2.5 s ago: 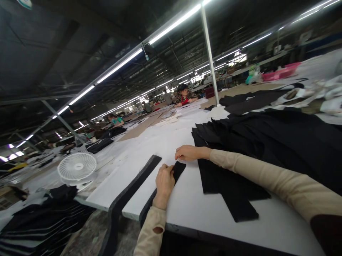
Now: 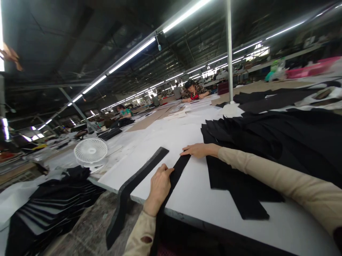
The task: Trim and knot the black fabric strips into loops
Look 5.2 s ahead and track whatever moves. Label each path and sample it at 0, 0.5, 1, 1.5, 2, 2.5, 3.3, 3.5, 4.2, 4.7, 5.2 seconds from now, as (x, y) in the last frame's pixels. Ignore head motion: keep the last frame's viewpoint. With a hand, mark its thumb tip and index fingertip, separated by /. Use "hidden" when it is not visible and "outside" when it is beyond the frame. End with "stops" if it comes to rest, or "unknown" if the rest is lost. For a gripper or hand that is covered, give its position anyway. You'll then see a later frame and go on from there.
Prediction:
black fabric strip: (166, 196) (171, 194) (173, 191) (173, 195) (174, 183) (173, 180) (176, 178) (175, 178) (174, 161) stops
left hand: (168, 173)/(175, 169) (170, 174)/(173, 170) (169, 177)/(173, 179) (162, 193)/(169, 190) (167, 176)/(172, 179) (164, 183)/(167, 181) (163, 188)/(169, 190) (163, 189)/(169, 190) (165, 170)/(169, 173) (160, 189)/(164, 183) (161, 189)/(166, 188)

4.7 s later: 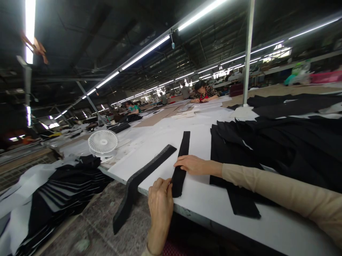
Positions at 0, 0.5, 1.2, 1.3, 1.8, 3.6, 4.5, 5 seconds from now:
black fabric strip: (182, 161) (182, 160) (183, 160) (183, 160) (183, 160) (219, 173) stops
left hand: (168, 183)/(172, 179) (169, 184)/(174, 183) (168, 191)/(172, 191) (167, 192)/(171, 191) (166, 196)/(170, 197) (155, 158)/(158, 159) unknown
right hand: (182, 167)/(174, 167) (184, 173)/(172, 179) (185, 176)/(170, 188) stops

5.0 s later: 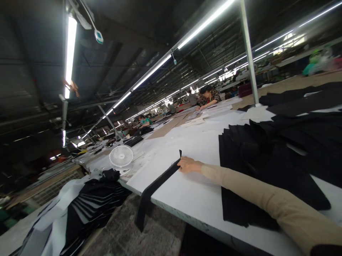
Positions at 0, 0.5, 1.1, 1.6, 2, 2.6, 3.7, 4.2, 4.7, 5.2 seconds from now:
black fabric strip: hidden (170, 199) (177, 199) (173, 202) (173, 201) (173, 203) (185, 198) (186, 194) (189, 194) (191, 191)
right hand: (180, 170)/(178, 168) (189, 167)/(188, 169) (208, 175)/(197, 169) (210, 168)/(203, 165) (209, 162)/(204, 166) (207, 166)/(209, 169) (215, 167)/(204, 169) (214, 160)/(204, 162) (211, 165)/(199, 164) (211, 169)/(196, 173)

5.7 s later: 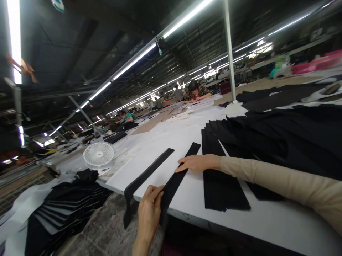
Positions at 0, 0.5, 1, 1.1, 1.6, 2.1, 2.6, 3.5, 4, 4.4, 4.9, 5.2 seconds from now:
black fabric strip: (173, 183) (175, 180) (179, 169) (178, 170) (178, 173) (179, 168) (182, 161) (182, 163) (181, 163) (181, 163) (204, 179) (210, 181)
left hand: (162, 189)/(166, 185) (161, 192)/(167, 188) (172, 172)/(175, 168) (168, 177)/(171, 174) (161, 188)/(167, 184) (161, 187)/(167, 184) (165, 184)/(169, 181) (159, 193)/(160, 193) (154, 198)/(157, 199) (169, 205)/(165, 187) (203, 232)/(202, 209) (158, 179)/(159, 172)
right hand: (191, 166)/(176, 173) (191, 166)/(174, 175) (190, 160)/(178, 160) (190, 161)/(178, 161) (189, 163)/(176, 169) (186, 169)/(171, 177) (186, 168)/(172, 171) (184, 176)/(167, 185) (177, 182)/(161, 196) (174, 183)/(162, 176) (184, 158)/(180, 155) (194, 154)/(191, 153)

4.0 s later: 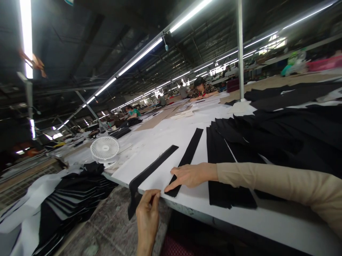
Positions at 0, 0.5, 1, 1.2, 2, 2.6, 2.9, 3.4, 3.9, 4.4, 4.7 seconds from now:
black fabric strip: (186, 159) (186, 159) (210, 177) (215, 179) (216, 181) stops
black fabric strip: (145, 175) (145, 175) (145, 175) (145, 175) (165, 192) (157, 188) (158, 189) (158, 189) (158, 189) (159, 184) (167, 185)
left hand: (159, 191)/(162, 193) (173, 199)/(170, 182) (208, 227)/(207, 205) (163, 173)/(164, 167) (168, 168)/(167, 168) (181, 162)/(180, 160) (182, 162)/(185, 159) (182, 162)/(186, 159) (183, 162)/(189, 159) (186, 157)/(190, 155) (175, 166)/(179, 163)
right hand: (182, 178)/(166, 190) (179, 178)/(167, 171) (189, 155)/(185, 152) (199, 151)/(196, 150) (188, 164)/(179, 169) (192, 156)/(183, 154) (193, 150)/(188, 152) (193, 152)/(191, 155) (192, 154)/(194, 156) (196, 149)/(190, 152) (198, 152)/(192, 155)

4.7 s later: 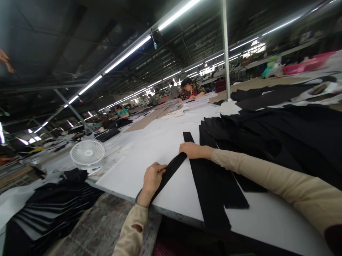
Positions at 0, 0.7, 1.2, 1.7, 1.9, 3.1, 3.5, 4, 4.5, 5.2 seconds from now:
black fabric strip: (155, 191) (157, 188) (163, 185) (161, 191) (161, 191) (163, 181) (163, 178) (164, 161) (163, 162) (161, 165)
left hand: (163, 169)/(168, 166) (157, 176)/(165, 171) (162, 168)/(166, 165) (157, 180)/(163, 179) (157, 180)/(163, 178) (155, 181)/(158, 178) (151, 193)/(156, 187) (154, 177)/(158, 175) (138, 188)/(144, 187) (143, 190)/(148, 185)
right hand: (187, 153)/(181, 156) (184, 158)/(172, 163) (181, 157)/(170, 157) (181, 159)/(166, 167) (181, 160)/(166, 169) (176, 164)/(162, 173) (179, 165)/(162, 174) (172, 165)/(157, 168) stops

